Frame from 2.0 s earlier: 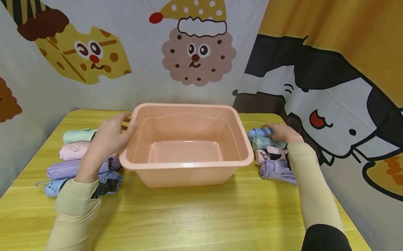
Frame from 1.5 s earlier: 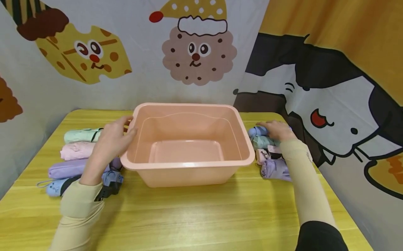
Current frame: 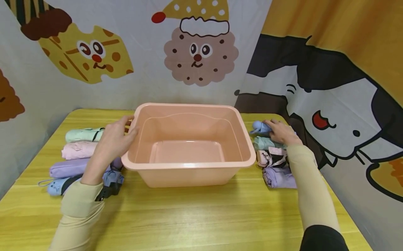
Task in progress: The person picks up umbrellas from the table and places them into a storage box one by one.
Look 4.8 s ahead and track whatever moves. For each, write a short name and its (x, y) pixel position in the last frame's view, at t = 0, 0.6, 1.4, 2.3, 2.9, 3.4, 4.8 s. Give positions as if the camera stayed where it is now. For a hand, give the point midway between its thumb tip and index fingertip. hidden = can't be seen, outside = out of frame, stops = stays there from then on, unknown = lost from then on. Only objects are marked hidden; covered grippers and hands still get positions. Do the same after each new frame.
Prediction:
light blue folded umbrella: (271, 129) (267, 115) (256, 92) (225, 80) (197, 86) (176, 107) (158, 140)
right hand: (268, 127) (265, 114) (253, 91) (225, 79) (190, 89) (170, 113) (152, 153)

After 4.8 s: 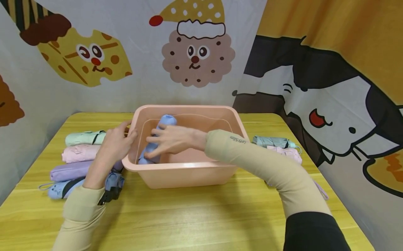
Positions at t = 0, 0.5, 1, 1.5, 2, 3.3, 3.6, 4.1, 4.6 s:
light blue folded umbrella: (157, 140) (158, 144) (159, 145) (160, 148) (162, 148) (170, 152) stops
right hand: (151, 153) (154, 157) (154, 159) (155, 160) (158, 159) (153, 130) (167, 115) (213, 101) (253, 112)

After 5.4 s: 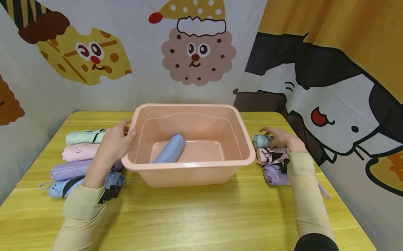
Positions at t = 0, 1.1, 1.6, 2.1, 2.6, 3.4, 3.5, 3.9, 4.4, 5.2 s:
gray-green folded umbrella: (272, 142) (271, 137) (269, 135) (269, 130) (267, 125) (265, 113) (263, 111) (259, 103) (248, 93) (218, 80)
right hand: (265, 139) (261, 137) (260, 133) (261, 130) (261, 125) (259, 113) (258, 112) (252, 104) (239, 94) (208, 84)

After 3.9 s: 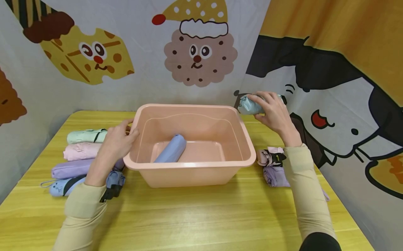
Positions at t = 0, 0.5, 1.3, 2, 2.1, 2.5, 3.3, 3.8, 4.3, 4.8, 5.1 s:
gray-green folded umbrella: (260, 104) (250, 93) (220, 81) (194, 94) (192, 95) (184, 103) (168, 126) (165, 136) (164, 145) stops
right hand: (253, 105) (240, 95) (210, 85) (183, 99) (181, 101) (174, 110) (162, 135) (161, 148) (163, 156) (163, 159) (162, 160)

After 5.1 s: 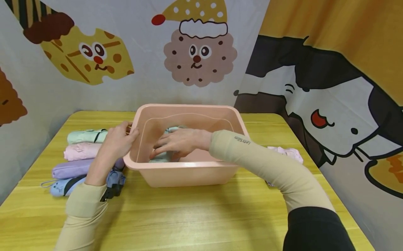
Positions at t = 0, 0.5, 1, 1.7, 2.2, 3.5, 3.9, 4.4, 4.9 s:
pink folded umbrella with black lining: (285, 153) (285, 153) (285, 153) (285, 153) (285, 153) (277, 153) (275, 150) (270, 144) (266, 138)
right hand: (162, 159) (162, 146) (177, 127) (248, 120) (261, 148) (260, 154) (258, 152) (255, 149) (253, 144)

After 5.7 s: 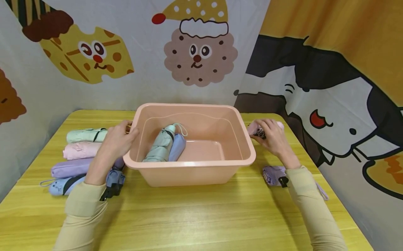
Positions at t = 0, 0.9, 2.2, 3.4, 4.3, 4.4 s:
pink folded umbrella with black lining: (265, 129) (269, 110) (214, 101) (178, 117) (162, 134) (162, 135)
right hand: (255, 129) (261, 112) (205, 108) (168, 123) (155, 146) (154, 147)

